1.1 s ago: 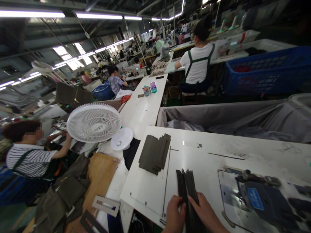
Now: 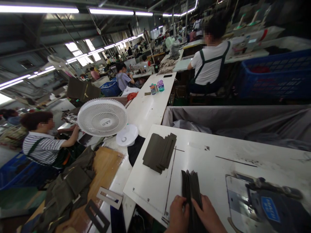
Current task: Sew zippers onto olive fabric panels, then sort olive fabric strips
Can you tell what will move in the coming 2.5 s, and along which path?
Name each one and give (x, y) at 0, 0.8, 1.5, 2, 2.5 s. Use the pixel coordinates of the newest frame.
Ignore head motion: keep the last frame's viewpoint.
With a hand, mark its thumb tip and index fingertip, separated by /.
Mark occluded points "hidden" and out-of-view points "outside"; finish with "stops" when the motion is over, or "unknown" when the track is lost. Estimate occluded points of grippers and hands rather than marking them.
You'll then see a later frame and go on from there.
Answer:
bundle of olive fabric strips: (192, 199) (191, 198) (188, 192) (189, 192) (189, 196)
left hand: (185, 207)/(188, 203) (186, 207)/(188, 203) (183, 200)/(186, 196) (184, 202)/(187, 198) (184, 203)/(186, 198)
right hand: (194, 198)/(194, 197) (193, 201)/(194, 192) (191, 194)/(194, 183) (193, 196)/(196, 183) (191, 198)/(196, 186)

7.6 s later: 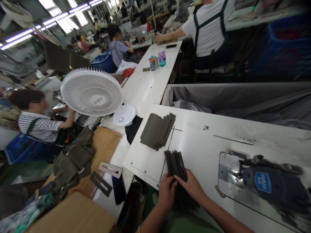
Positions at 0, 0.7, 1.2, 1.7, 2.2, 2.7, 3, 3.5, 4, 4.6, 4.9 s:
left hand: (174, 183)/(177, 179) (171, 184)/(174, 175) (174, 184)/(176, 177) (180, 188)/(175, 177) (176, 186)/(175, 177) (171, 181)/(175, 172) (180, 184)/(174, 174) (172, 183)/(172, 169) (181, 186)/(175, 173) (172, 184)/(174, 170) (180, 185)/(175, 174)

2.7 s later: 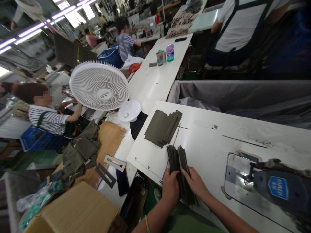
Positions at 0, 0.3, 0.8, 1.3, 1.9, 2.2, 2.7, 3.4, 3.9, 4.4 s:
left hand: (174, 178)/(178, 170) (183, 182)/(178, 171) (175, 180)/(176, 167) (184, 183)/(178, 170) (175, 181)/(178, 168) (184, 183)/(179, 171) (176, 180)/(177, 166) (184, 183)/(179, 171) (180, 181)/(180, 171) (178, 181)/(179, 171)

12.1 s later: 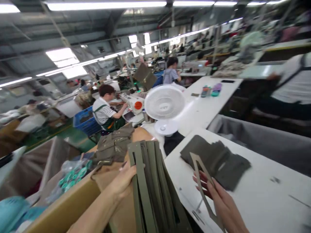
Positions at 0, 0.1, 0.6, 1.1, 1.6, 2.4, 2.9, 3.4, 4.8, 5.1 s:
thick stack of slotted olive fabric strips: (155, 191) (183, 186) (256, 228) (252, 228) (254, 227) (250, 224) (250, 224) outside (248, 229) (245, 228)
slotted fabric strip with beige backing: (207, 192) (232, 197) (229, 200) (227, 202) (228, 224) (229, 211) (223, 204) (234, 184) hidden hidden
left hand: (158, 164)/(156, 159) (182, 163)/(179, 160) (261, 214)/(238, 193) (234, 214)/(226, 201) (240, 205)/(230, 205) (222, 206)/(220, 200) (220, 222)/(223, 209) (221, 183)/(223, 178) (233, 225)/(234, 218) (224, 218)/(229, 206)
right hand: (208, 182)/(199, 173) (234, 188)/(222, 178) (268, 221)/(259, 215) (254, 216)/(257, 212) (262, 215)/(252, 212) (243, 210)/(277, 214) (247, 214)/(279, 216) (259, 224)/(292, 230) (244, 216)/(248, 211) (244, 217)/(248, 211)

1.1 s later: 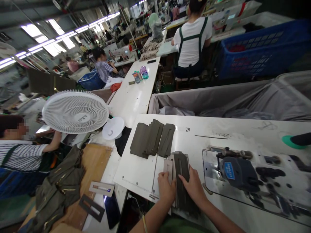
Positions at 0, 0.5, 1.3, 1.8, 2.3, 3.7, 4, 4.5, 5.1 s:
thick stack of slotted olive fabric strips: (183, 181) (183, 181) (181, 180) (182, 180) (188, 181) (181, 185) stops
slotted fabric strip with beige backing: (168, 173) (166, 197) (166, 184) (165, 178) (163, 160) hidden hidden hidden hidden
left hand: (172, 180)/(168, 173) (171, 173)/(167, 177) (164, 182)/(163, 177) (167, 195)/(168, 181) (157, 164)/(159, 158) (174, 190)/(174, 183) (168, 190)/(169, 177) (177, 192)/(173, 182) (171, 191)/(175, 182)
right hand: (181, 173)/(185, 165) (183, 169)/(182, 168) (176, 172)/(191, 160) (179, 173)/(193, 160) (186, 175)/(200, 163) (176, 179)/(180, 169) (176, 179)/(180, 169) (178, 179)/(179, 169) (179, 179)/(180, 169)

